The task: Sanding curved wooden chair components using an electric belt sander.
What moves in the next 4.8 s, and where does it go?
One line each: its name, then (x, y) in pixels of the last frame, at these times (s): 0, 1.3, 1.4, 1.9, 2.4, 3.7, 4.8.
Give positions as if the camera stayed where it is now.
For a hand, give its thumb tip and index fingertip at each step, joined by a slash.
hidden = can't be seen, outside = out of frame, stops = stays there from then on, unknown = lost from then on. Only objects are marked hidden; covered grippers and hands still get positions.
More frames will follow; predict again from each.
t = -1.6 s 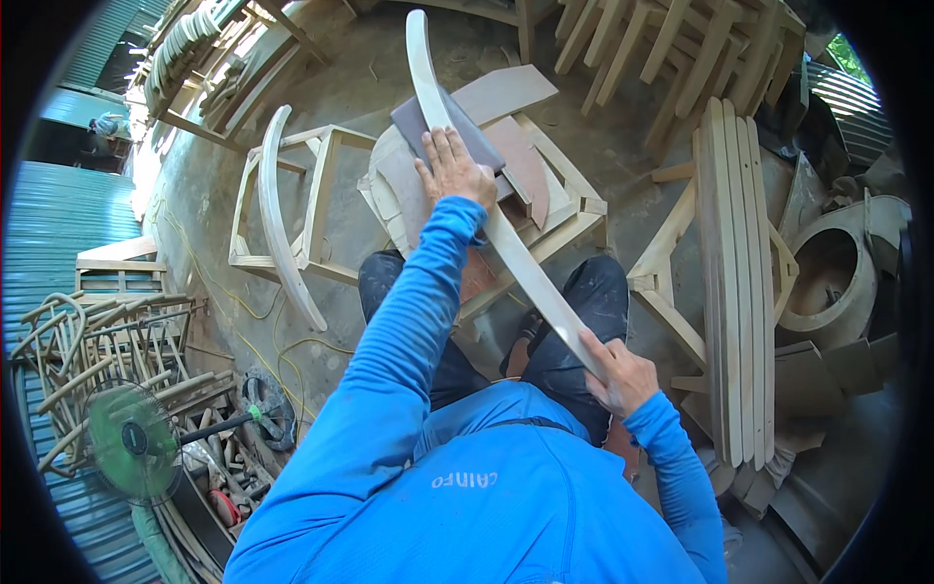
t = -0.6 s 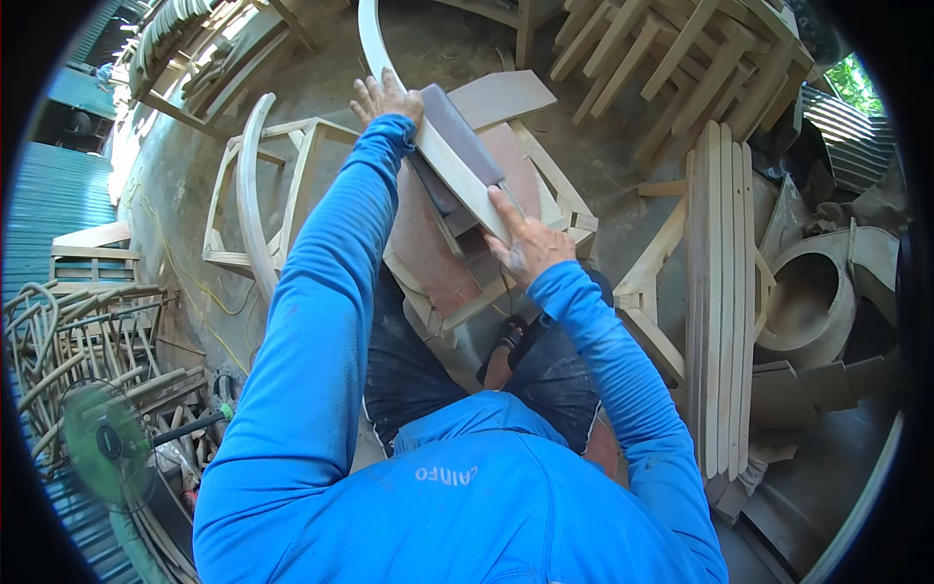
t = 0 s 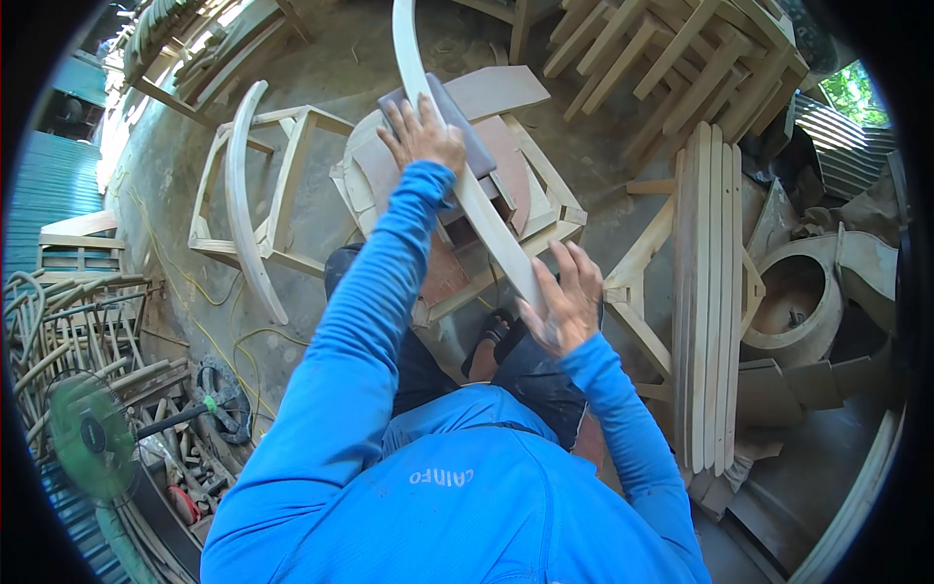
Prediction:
long curved pale wooden chair piece: (455, 172) (379, 64) (394, 79) (493, 214) (425, 103) (449, 192) (408, 77)
left hand: (447, 128)/(412, 95) (381, 40)/(361, 25) (402, 56)/(380, 38) (507, 193)/(473, 149) (440, 83)/(411, 56) (459, 172)/(426, 132) (385, 47)/(364, 24)
right hand: (523, 307)/(536, 261) (432, 150)/(442, 112) (465, 185)/(473, 144) (569, 359)/(579, 324) (500, 234)/(508, 195) (538, 336)/(551, 293) (454, 191)/(467, 152)

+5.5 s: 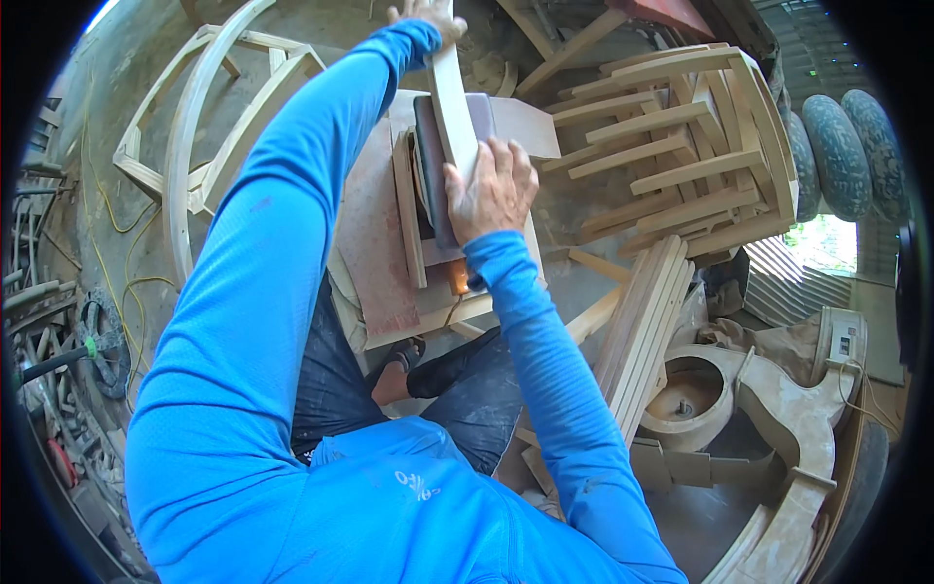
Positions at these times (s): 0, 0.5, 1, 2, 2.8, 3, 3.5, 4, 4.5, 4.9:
long curved pale wooden chair piece: (441, 41) (464, 20) (433, 7) (453, 90) (486, 265) (490, 260) (490, 371) (476, 246) (468, 114) (482, 262)
left hand: (451, 20)/outside (361, 143)/(333, 106) (388, 152)/(369, 107) (473, 28)/outside (478, 130)/(466, 74) (493, 157)/(479, 98) (481, 223)/(472, 155) (468, 86)/(458, 37) (474, 70)/(459, 26) (490, 188)/(471, 117)
right hand: (443, 172)/(481, 144) (452, 133)/(490, 115) (467, 166)/(497, 139) (487, 259)/(518, 222) (546, 450)/(560, 420) (523, 412)/(541, 373) (538, 493)/(549, 463) (527, 420)/(543, 388) (492, 269)/(516, 219) (517, 422)/(521, 387)

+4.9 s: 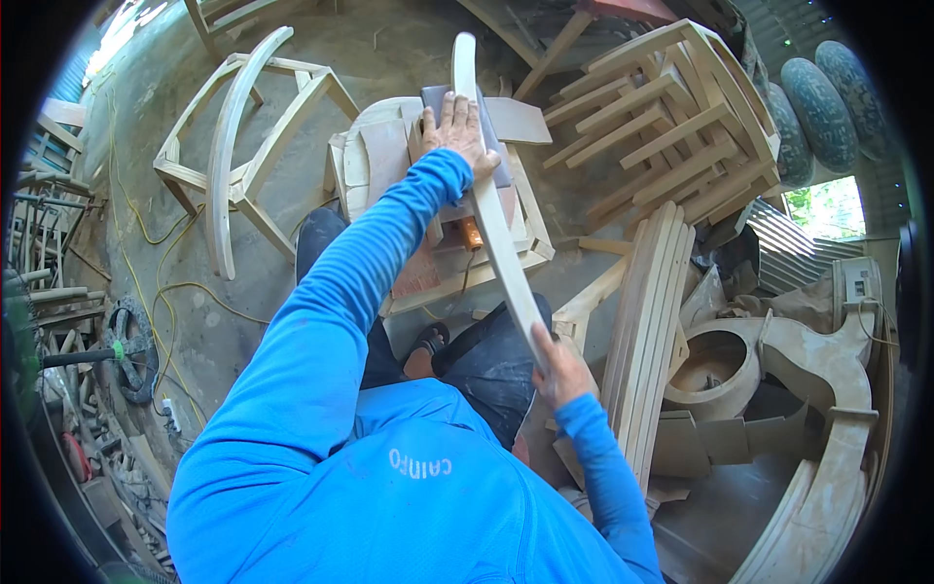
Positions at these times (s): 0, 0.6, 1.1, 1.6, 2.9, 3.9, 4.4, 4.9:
long curved pale wooden chair piece: (490, 212) (529, 278) (505, 173) (509, 183) (483, 133) (500, 210) (469, 128) (497, 198)
left hand: (490, 154)/(468, 101) (515, 189)/(499, 132) (477, 81)/(466, 59) (474, 85)/(460, 64) (456, 60)/(450, 49) (485, 123)/(468, 83) (454, 54)/(443, 31) (480, 113)/(467, 77)
right hand: (540, 372)/(539, 326) (558, 430)/(571, 400) (526, 314)/(543, 294) (530, 318)/(551, 302) (503, 245)/(525, 229) (516, 352)/(535, 339) (496, 258)/(520, 244) (519, 349)/(533, 332)

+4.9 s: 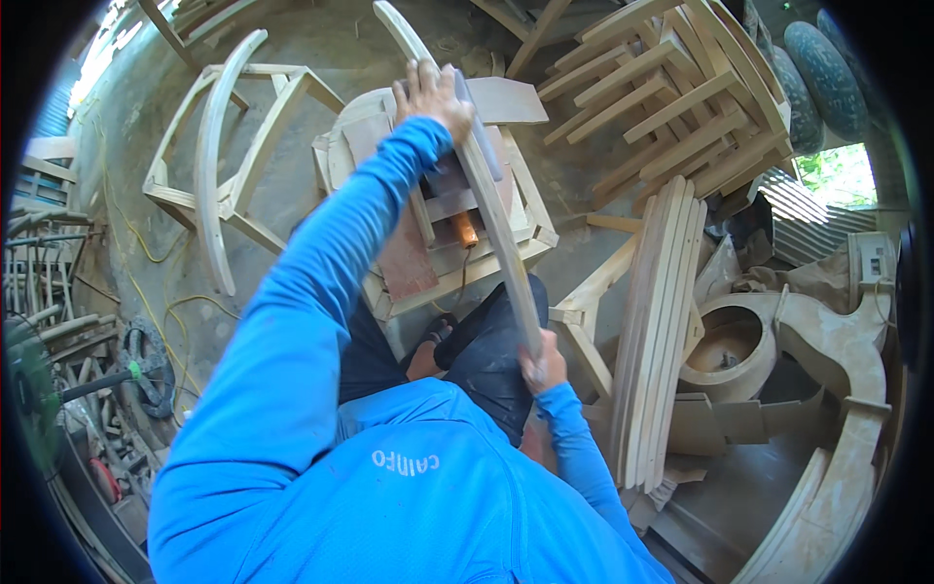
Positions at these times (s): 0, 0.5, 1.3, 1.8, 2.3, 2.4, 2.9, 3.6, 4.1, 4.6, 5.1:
long curved pale wooden chair piece: (485, 190) (480, 197) (422, 60) (406, 22) (427, 58) (441, 69) (480, 156) (518, 255) (487, 154) (431, 50) (449, 98)
left hand: (457, 100)/(439, 63) (452, 106)/(432, 64) (394, 25)/(399, 23) (416, 14)/outside (437, 40)/(413, 13) (448, 52)/(424, 21) (452, 71)/(424, 30) (510, 185)/(489, 126) (423, 44)/(409, 26) (409, 26)/(408, 15) (457, 83)/(437, 54)
right hand: (522, 344)/(536, 325) (524, 342)/(539, 324) (468, 163)/(479, 125) (434, 81)/(448, 56) (461, 151)/(479, 118) (473, 176)/(491, 142) (528, 306)/(544, 285) (539, 418)/(552, 403) (548, 345)/(563, 319) (460, 152)/(474, 119) (489, 220)/(503, 189)

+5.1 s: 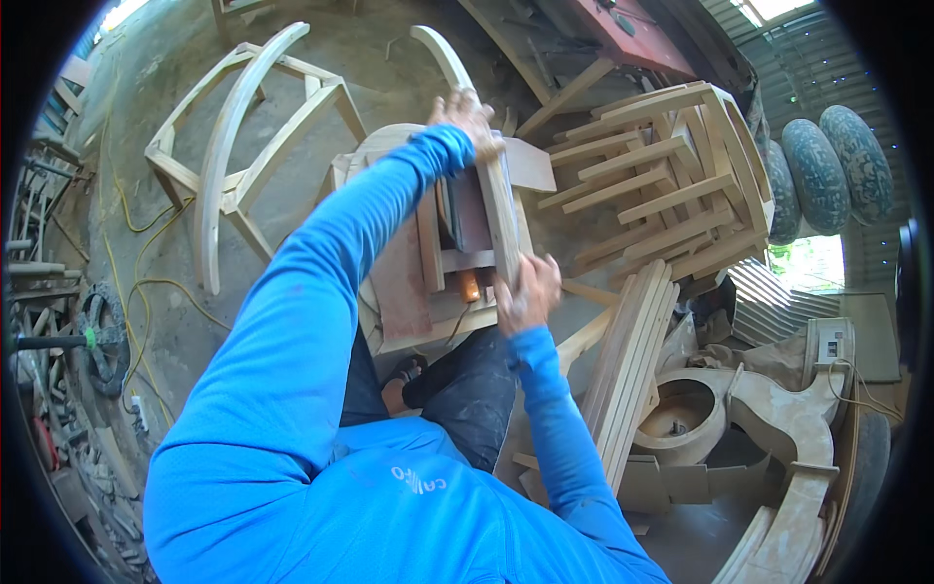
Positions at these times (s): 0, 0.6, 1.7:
long curved pale wooden chair piece: (490, 158) (503, 235) (446, 77)
left hand: (500, 145)/(486, 110) (517, 227)/(504, 176) (391, 182)/(356, 151)
right hand: (500, 282)/(520, 256) (505, 373)/(524, 349) (476, 111)/(484, 109)

